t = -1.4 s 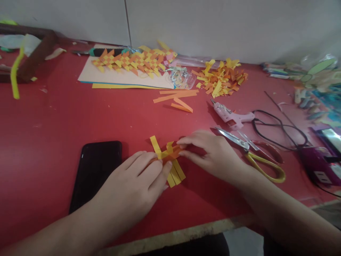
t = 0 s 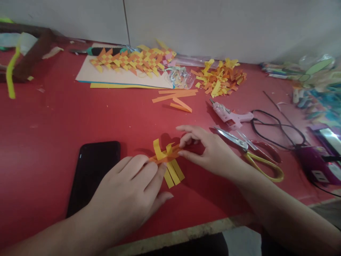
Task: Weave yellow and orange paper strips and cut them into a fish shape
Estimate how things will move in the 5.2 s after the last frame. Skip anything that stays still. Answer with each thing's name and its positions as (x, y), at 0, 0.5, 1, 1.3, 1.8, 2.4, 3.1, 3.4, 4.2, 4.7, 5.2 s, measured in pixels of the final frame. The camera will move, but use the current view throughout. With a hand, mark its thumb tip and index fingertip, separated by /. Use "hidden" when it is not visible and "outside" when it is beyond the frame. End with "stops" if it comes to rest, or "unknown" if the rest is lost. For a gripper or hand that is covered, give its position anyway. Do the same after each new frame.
left hand: (169, 188)/(164, 167) (172, 190)/(165, 163) (174, 194)/(168, 164) (177, 197)/(167, 165) (169, 185)/(164, 163) (170, 188)/(163, 162) (175, 193)/(162, 167) (172, 188)/(162, 168) (169, 185)/(162, 168) stops
right hand: (181, 150)/(176, 131) (176, 150)/(175, 133) (177, 151)/(175, 133) (176, 151)/(174, 133) (176, 150)/(175, 132) (177, 150)/(175, 133) (177, 150)/(175, 132) (177, 150)/(176, 132) (246, 117)/(228, 113) unknown

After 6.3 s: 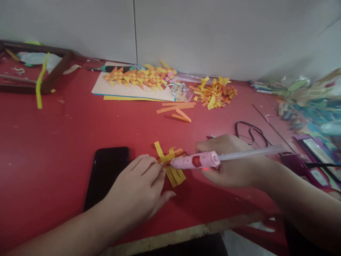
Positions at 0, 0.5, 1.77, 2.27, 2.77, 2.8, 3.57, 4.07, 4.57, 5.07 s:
pink hot glue gun: (196, 161) (206, 151) (196, 157) (218, 126) (218, 129) stops
left hand: (173, 190)/(165, 173) (173, 189)/(165, 172) (173, 189)/(164, 174) (173, 188)/(163, 175) (173, 187)/(165, 175) (172, 187)/(165, 175) (176, 188)/(173, 162) (181, 192)/(170, 164) stops
right hand: (204, 162)/(212, 163) (216, 155)/(223, 156) (207, 155)/(216, 155) (232, 128)/(224, 127) (190, 153)/(184, 151) (188, 155)/(182, 153) (180, 155)/(177, 155) (180, 155)/(177, 154) (180, 156)/(177, 147) (181, 155)/(178, 155)

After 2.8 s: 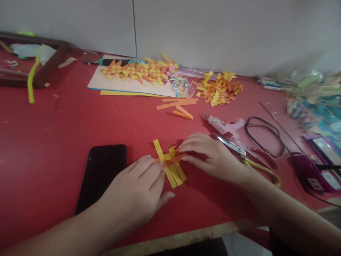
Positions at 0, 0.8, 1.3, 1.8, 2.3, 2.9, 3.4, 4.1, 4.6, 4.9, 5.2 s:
left hand: (172, 188)/(164, 175) (175, 189)/(172, 162) (180, 194)/(170, 163) (181, 194)/(169, 163) (181, 195)/(169, 163) (183, 199)/(169, 163) (185, 202)/(167, 165) (182, 195)/(169, 163) (183, 190)/(171, 157) (181, 190)/(168, 161) (179, 188)/(169, 160)
right hand: (188, 154)/(182, 152) (181, 155)/(177, 154) (181, 154)/(177, 154) (181, 155)/(178, 146) (181, 154)/(178, 154) (183, 153)/(172, 151) (182, 160)/(175, 163) (185, 168)/(176, 169) (183, 170)/(179, 170) (186, 178)/(178, 170) (194, 189)/(180, 173)

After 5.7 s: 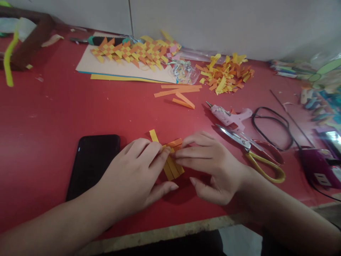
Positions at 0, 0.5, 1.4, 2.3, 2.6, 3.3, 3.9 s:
left hand: (175, 181)/(167, 151) (170, 172)/(168, 143) (147, 165)/(160, 147) (159, 167)/(164, 160) (162, 167)/(164, 169) (164, 170)/(164, 170) (164, 170)/(166, 170)
right hand: (194, 178)/(178, 167) (187, 175)/(180, 171) (189, 148)/(174, 149) (172, 181)/(169, 153) (171, 178)/(171, 155) (175, 179)/(172, 162) (176, 167)/(173, 161)

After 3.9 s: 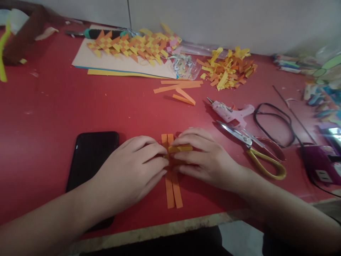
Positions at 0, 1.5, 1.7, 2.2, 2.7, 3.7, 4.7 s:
left hand: (164, 167)/(166, 167) (171, 179)/(170, 165) (173, 180)/(170, 166) (172, 186)/(172, 167) (175, 193)/(173, 164) (172, 186)/(170, 165) (170, 180)/(170, 159)
right hand: (176, 164)/(173, 158) (176, 166)/(173, 158) (175, 173)/(176, 158) (182, 155)/(193, 164) (183, 154)/(192, 162) (180, 177)/(177, 174) (181, 157)/(174, 153)

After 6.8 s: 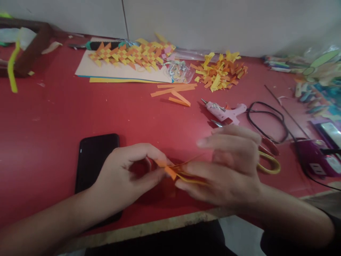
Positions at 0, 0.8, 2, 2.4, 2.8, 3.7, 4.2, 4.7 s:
woven yellow and orange paper strips: (172, 174) (169, 169) (175, 159) stops
left hand: (164, 170)/(168, 169) (171, 160)/(164, 148) (169, 178)/(171, 159) (170, 178)/(169, 161) (171, 179)/(169, 160) (172, 186)/(173, 156) (166, 187)/(169, 168) (172, 188)/(170, 163)
right hand: (181, 171)/(184, 168) (175, 165)/(180, 160) (180, 154)/(177, 155) (183, 157)/(177, 158) (182, 156)/(174, 155) (181, 157)/(175, 155) (178, 168)/(176, 161) (175, 150)/(174, 151)

